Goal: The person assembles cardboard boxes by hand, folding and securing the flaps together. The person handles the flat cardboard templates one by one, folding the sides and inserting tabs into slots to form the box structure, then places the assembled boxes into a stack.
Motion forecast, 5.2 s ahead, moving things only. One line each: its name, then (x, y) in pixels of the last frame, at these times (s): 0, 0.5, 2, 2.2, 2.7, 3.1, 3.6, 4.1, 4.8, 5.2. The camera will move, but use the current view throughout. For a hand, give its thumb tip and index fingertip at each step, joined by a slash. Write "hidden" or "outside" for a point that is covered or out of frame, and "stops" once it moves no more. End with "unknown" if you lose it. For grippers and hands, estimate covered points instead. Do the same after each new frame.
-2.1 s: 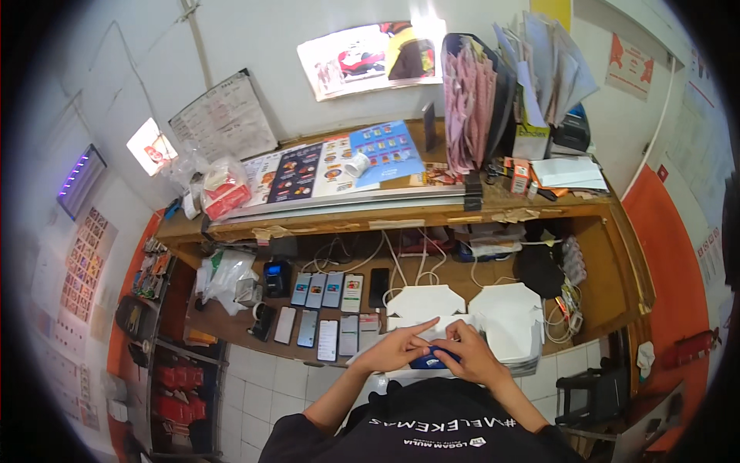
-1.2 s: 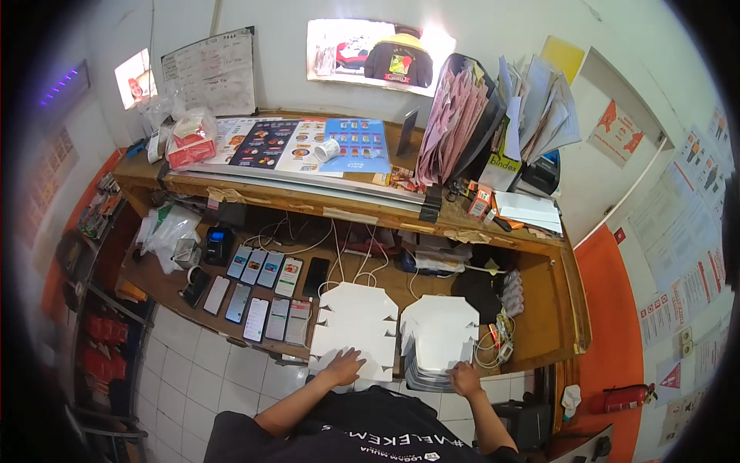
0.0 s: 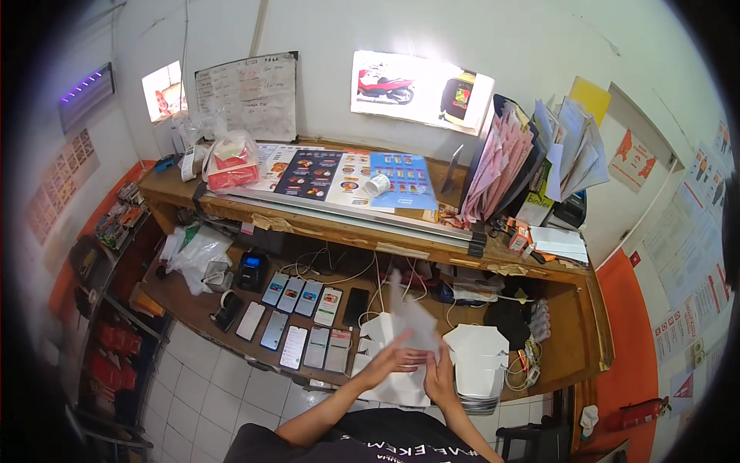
white and blue cardboard box template: (414, 324) (298, 308) (370, 406) (394, 405) (463, 402) (492, 347) (498, 352) (498, 347) stops
white and blue cardboard box template: (382, 345) (382, 345) (382, 345) (382, 345) (382, 345) (382, 345) (382, 345) (382, 345) (402, 355) (408, 352)
left hand: (401, 348)/(412, 339) (357, 334)/(360, 317) (344, 397)/(352, 399) (352, 392)/(364, 386) (394, 403)/(414, 378) (401, 396)/(419, 382) (390, 413)/(398, 391) (397, 410)/(404, 389) (397, 381)/(393, 382) (390, 361)/(388, 352)
right hand: (426, 359)/(432, 338) (391, 361)/(395, 348) (393, 400)/(388, 394) (375, 399)/(376, 386) (403, 404)/(409, 389) (468, 402)/(461, 392) (480, 402)/(476, 398) (445, 412)/(451, 394) (443, 390)/(446, 381) (417, 385)/(420, 388)

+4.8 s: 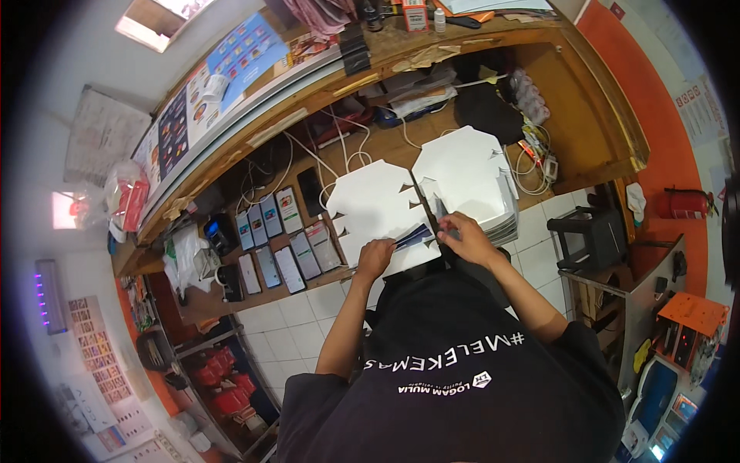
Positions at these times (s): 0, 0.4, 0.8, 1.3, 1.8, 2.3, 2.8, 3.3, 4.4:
white and blue cardboard box template: (379, 214) (376, 214) (339, 215) (328, 218) (340, 208) (385, 219) (414, 253) (416, 244) (463, 179)
left hand: (393, 244)/(393, 244) (364, 234)/(359, 225) (334, 231)/(337, 207) (332, 219)/(338, 212) (343, 227)/(362, 221) (372, 281)/(397, 259) (394, 266)/(401, 254) (406, 273)/(408, 224) (369, 333)/(362, 319)
right hand: (440, 237)/(440, 223) (409, 244)/(418, 242) (386, 236)/(359, 218) (392, 247)/(370, 238) (381, 243)/(371, 216) (453, 171)/(450, 174) (417, 249)/(410, 235) (418, 271)/(410, 256) (486, 234)/(488, 215)

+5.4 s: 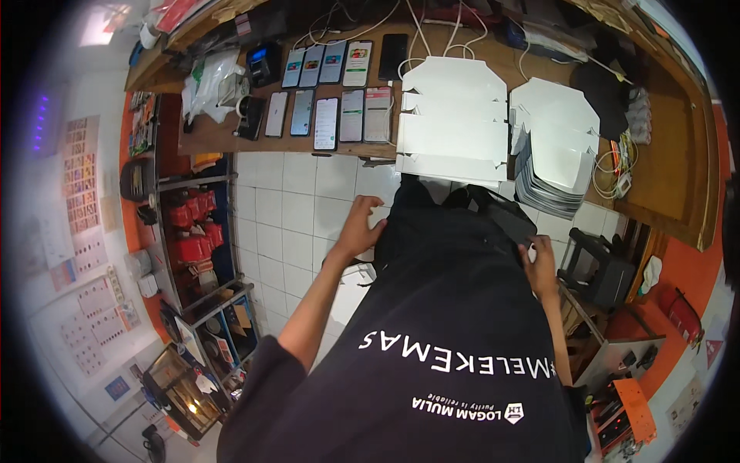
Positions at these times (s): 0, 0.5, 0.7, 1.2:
left hand: (387, 223)/(384, 210) (361, 261)/(368, 250) (338, 264)/(341, 257) (307, 250)/(309, 244)
right hand: (521, 246)/(526, 245) (511, 292)/(507, 276) (495, 283)/(491, 270) (457, 289)/(452, 273)

